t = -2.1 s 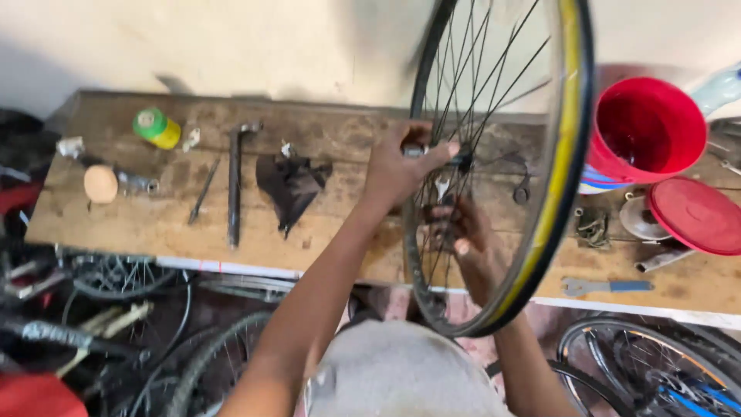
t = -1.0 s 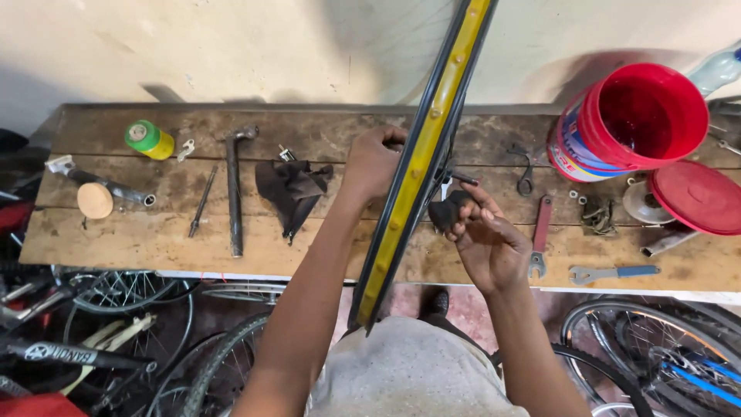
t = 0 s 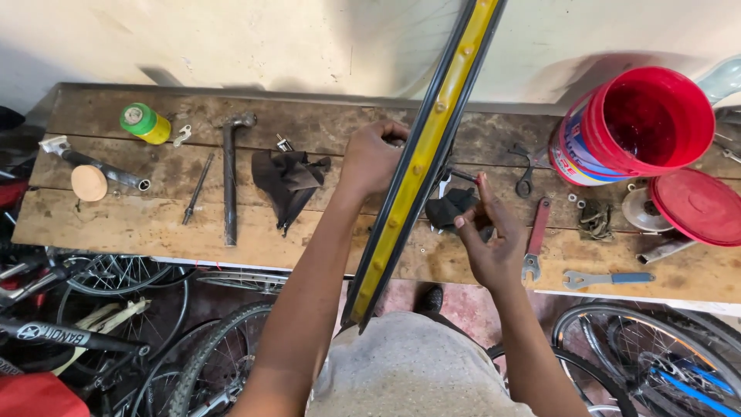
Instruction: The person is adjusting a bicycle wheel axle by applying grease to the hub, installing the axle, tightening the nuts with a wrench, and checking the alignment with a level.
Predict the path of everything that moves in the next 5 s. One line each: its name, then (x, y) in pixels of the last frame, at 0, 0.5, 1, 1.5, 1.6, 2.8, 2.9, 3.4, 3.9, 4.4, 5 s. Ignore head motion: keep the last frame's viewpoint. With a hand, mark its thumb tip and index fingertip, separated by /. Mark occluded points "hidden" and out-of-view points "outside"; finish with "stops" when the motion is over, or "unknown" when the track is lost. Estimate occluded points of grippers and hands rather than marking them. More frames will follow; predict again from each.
bicycle wheel with yellow rim tape: (425, 156) (428, 157) (428, 158) (433, 160) (434, 163) (583, 163) (589, 166) (600, 165) (592, 164) stops
left hand: (421, 150)/(416, 142) (419, 153)/(417, 141) (424, 154)/(418, 141) (423, 162)/(418, 146) (428, 156)/(418, 142) (580, 144)/(556, 138) (580, 147)/(556, 140) (592, 142)/(567, 138) (586, 146)/(559, 142) stops
right hand: (458, 219)/(481, 177) (453, 233)/(447, 210) (498, 190)/(480, 165) (482, 201)/(461, 179) (482, 211)/(461, 184) (617, 187)/(663, 147) (622, 186)/(657, 144) (613, 183)/(627, 152) (591, 202)/(633, 172) (645, 211)/(691, 161) (656, 190)/(626, 155)

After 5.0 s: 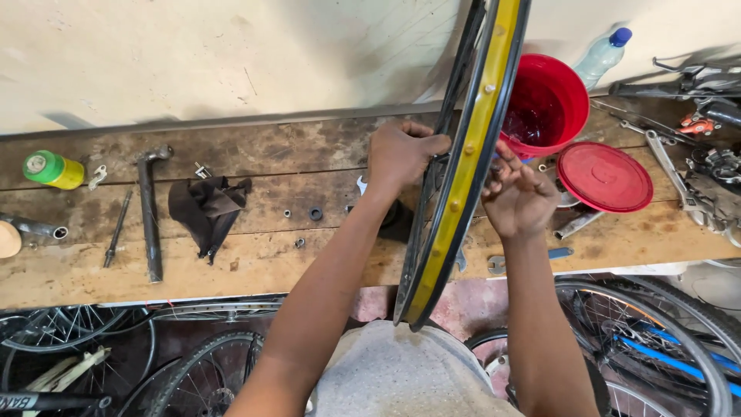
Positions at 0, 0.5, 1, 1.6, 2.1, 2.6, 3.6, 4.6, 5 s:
bicycle wheel with yellow rim tape: (461, 154) (446, 153) (459, 151) (463, 148) (464, 150) (470, 152) (463, 155) (457, 155) (443, 153)
right hand: (527, 171)/(500, 141) (566, 167)/(536, 145) (500, 181)/(535, 147) (479, 176)/(507, 148) (481, 190)/(526, 150) (490, 171)/(501, 162) (484, 174)/(537, 141) (474, 190)/(483, 188) (455, 203)/(479, 148)

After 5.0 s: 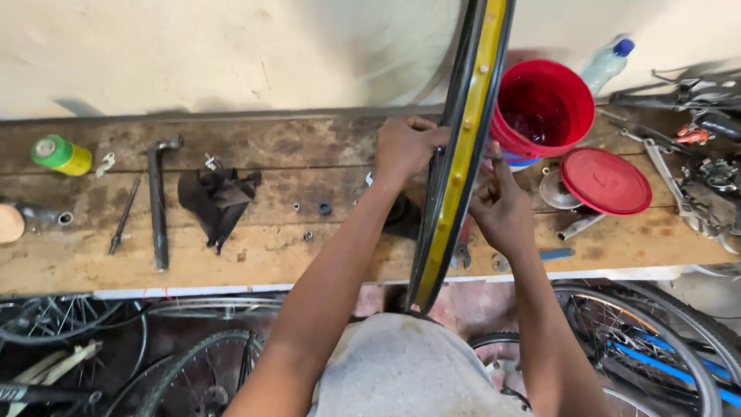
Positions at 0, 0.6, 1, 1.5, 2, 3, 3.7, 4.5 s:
bicycle wheel with yellow rim tape: (461, 148) (341, 154) (235, 185) (115, 219) (133, 225) (193, 201) (176, 190) (238, 186)
small black rag: (402, 215) (402, 215) (402, 215) (402, 215) (402, 215) (388, 223) (362, 225) (353, 228)
left hand: (456, 127)/(439, 134) (365, 131)/(347, 129) (248, 166)/(238, 165) (127, 200)/(123, 196) (153, 202)/(150, 197) (197, 196)/(189, 195) (190, 162)/(187, 161) (222, 179)/(233, 179)
right hand: (469, 198)/(495, 145) (410, 222)/(426, 163) (338, 239)/(341, 180) (274, 247)/(276, 211) (287, 230)/(295, 205) (393, 196)/(402, 212) (369, 230)/(378, 217) (296, 220)/(302, 204)

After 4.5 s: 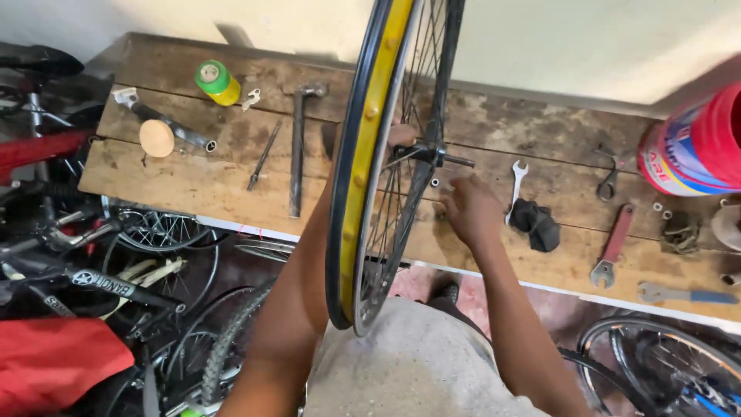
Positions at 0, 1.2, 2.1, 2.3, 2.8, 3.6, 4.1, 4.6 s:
bicycle wheel with yellow rim tape: (391, 151) (415, 149) (419, 154) (417, 154) (417, 152) (416, 152) (415, 152) (406, 151)
small silver axle nut: (434, 182) (504, 174) (497, 181) (495, 181) hidden hidden hidden (491, 177)
left hand: (380, 141)/(386, 142) (419, 126)/(418, 128) (421, 127)/(420, 130) (417, 129)/(414, 127) (404, 117)/(415, 118) (408, 126)/(410, 119) (419, 130)/(414, 123) (420, 161)/(416, 155)
right hand: (444, 199)/(452, 183) (501, 183)/(511, 167) (511, 175)/(494, 193) (511, 172)/(486, 199) (506, 170)/(478, 210) (502, 173)/(481, 198) (508, 170)/(481, 194) (512, 219)/(531, 197)

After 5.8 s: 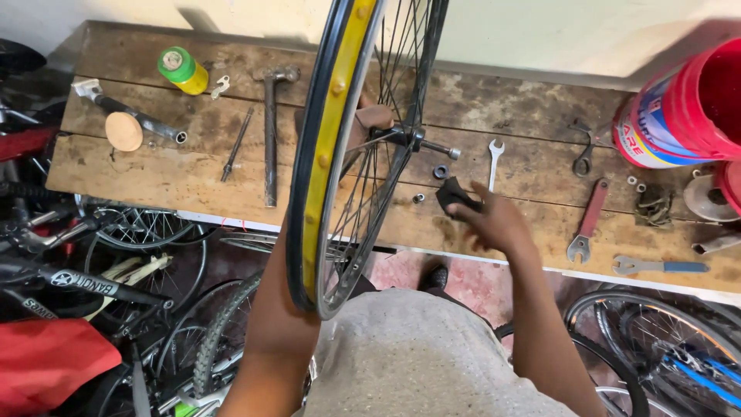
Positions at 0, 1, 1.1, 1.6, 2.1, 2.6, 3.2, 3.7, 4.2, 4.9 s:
bicycle wheel with yellow rim tape: (368, 136) (373, 140) (374, 137) (373, 139) (379, 136) (380, 144) stops
small black rag: (456, 198) (436, 189) stops
small silver axle nut: (454, 153) (456, 158) (457, 154) (460, 160) (453, 166) (451, 169) hidden hidden hidden hidden
left hand: (384, 144)/(384, 141) (388, 146)/(388, 143) (390, 147)/(390, 144) (384, 139)/(387, 137) (352, 117)/(354, 127) (355, 141)/(356, 147) (367, 140)/(363, 148) (368, 137)/(366, 142) (362, 130)/(365, 139) (362, 133)/(369, 138)
right hand: (449, 210)/(471, 190) (470, 190)/(477, 162) (463, 177)/(471, 150) (435, 156)/(442, 149) (432, 162)/(440, 160) (425, 182)/(441, 152) (455, 167)/(444, 190) (454, 166)/(445, 199) (450, 166)/(443, 191) (457, 161)/(436, 197)

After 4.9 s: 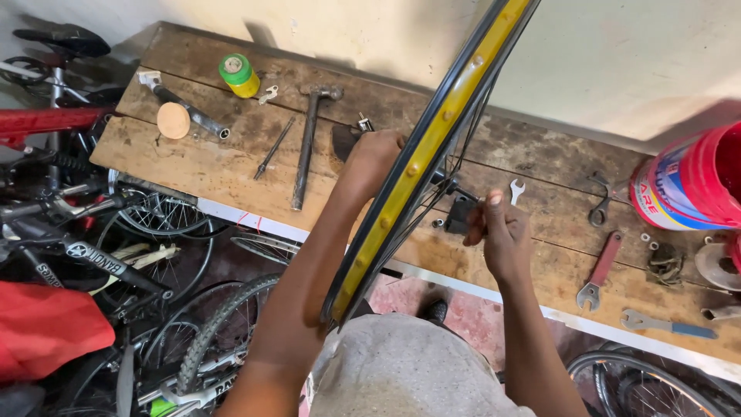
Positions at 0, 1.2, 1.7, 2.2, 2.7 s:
bicycle wheel with yellow rim tape: (421, 168) (421, 172) (436, 176) (430, 172) (417, 175)
right hand: (495, 192)/(469, 224) (481, 205)/(480, 208) (493, 202)/(480, 215) (498, 198)/(476, 223) (448, 229)/(473, 212)

